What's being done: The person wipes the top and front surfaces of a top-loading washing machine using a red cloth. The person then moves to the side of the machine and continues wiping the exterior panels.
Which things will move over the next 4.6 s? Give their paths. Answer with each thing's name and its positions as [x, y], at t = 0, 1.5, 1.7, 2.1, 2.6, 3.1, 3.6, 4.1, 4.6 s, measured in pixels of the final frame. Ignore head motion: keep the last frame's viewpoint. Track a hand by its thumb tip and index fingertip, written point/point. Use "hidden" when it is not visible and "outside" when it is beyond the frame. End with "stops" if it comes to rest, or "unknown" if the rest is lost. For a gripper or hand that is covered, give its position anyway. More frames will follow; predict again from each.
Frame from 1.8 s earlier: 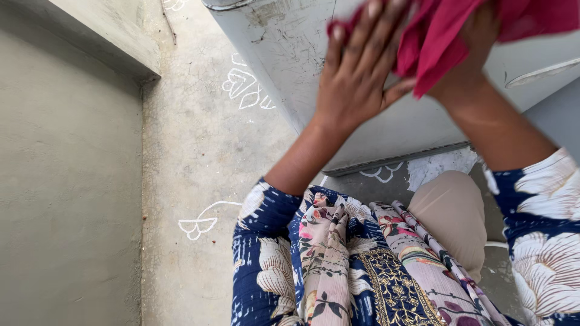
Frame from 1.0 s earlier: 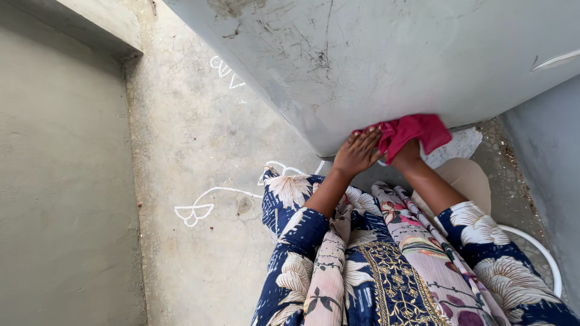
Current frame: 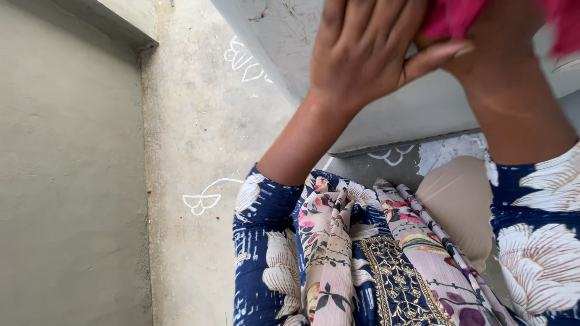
red cloth: [458, 16] [421, 24] [415, 65] [375, 138] [377, 91] [394, 46] [372, 132] [421, 106] hidden
right hand: [413, 70]/[421, 44] [376, 94]/[378, 66] [366, 122]/[367, 100] [357, 145]/[359, 127] [368, 116]/[366, 96] [369, 69]/[374, 43] [358, 141]/[363, 133] [398, 123]/[407, 102] outside

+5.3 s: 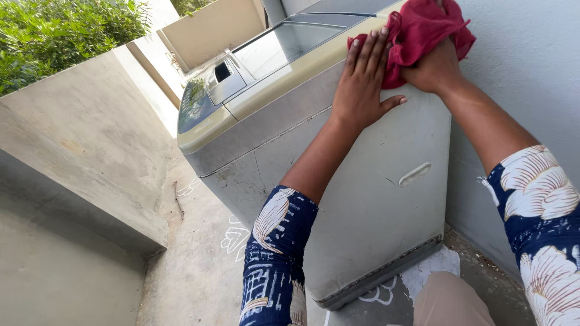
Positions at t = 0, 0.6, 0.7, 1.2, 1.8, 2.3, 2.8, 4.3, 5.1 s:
red cloth: [419, 33] [438, 141] [435, 160] [409, 191] [416, 203] [409, 212] [440, 133] [429, 229] [423, 222]
left hand: [407, 100]/[384, 41] [422, 184]/[420, 137] [417, 200]/[415, 157] [398, 218]/[386, 182] [398, 239]/[383, 208] [387, 235]/[383, 207] [424, 172]/[406, 135] [412, 249]/[418, 230] [418, 254]/[405, 228]
right hand: [394, 53]/[398, 34] [417, 151]/[422, 135] [414, 168]/[419, 153] [398, 198]/[399, 182] [411, 199]/[411, 184] [402, 221]/[400, 207] [440, 139]/[439, 132] [411, 226]/[416, 225] [414, 225]/[422, 217]

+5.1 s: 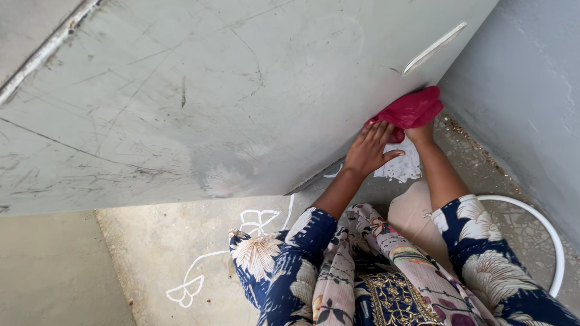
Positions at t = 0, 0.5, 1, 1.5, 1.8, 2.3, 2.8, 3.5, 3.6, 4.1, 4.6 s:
red cloth: [411, 110] [360, 143] [432, 98] [326, 170] [329, 167] [338, 161] [345, 147] [261, 187] [255, 186] [294, 192] [331, 169]
left hand: [401, 156]/[388, 123] [364, 180]/[350, 159] [400, 131]/[417, 111] [314, 189]/[311, 173] [318, 185]/[320, 182] [328, 181]/[329, 178] [328, 178]/[330, 161] [249, 205]/[243, 203] [239, 207]/[233, 205] [283, 196]/[287, 195] [311, 171]/[326, 162]
right hand: [396, 111]/[407, 99] [359, 147]/[362, 131] [397, 104]/[404, 88] [316, 182]/[315, 181] [328, 177]/[322, 173] [325, 163]/[321, 154] [337, 159]/[332, 146] [253, 202]/[256, 198] [249, 203]/[248, 197] [286, 203]/[290, 202] [333, 174]/[335, 170]

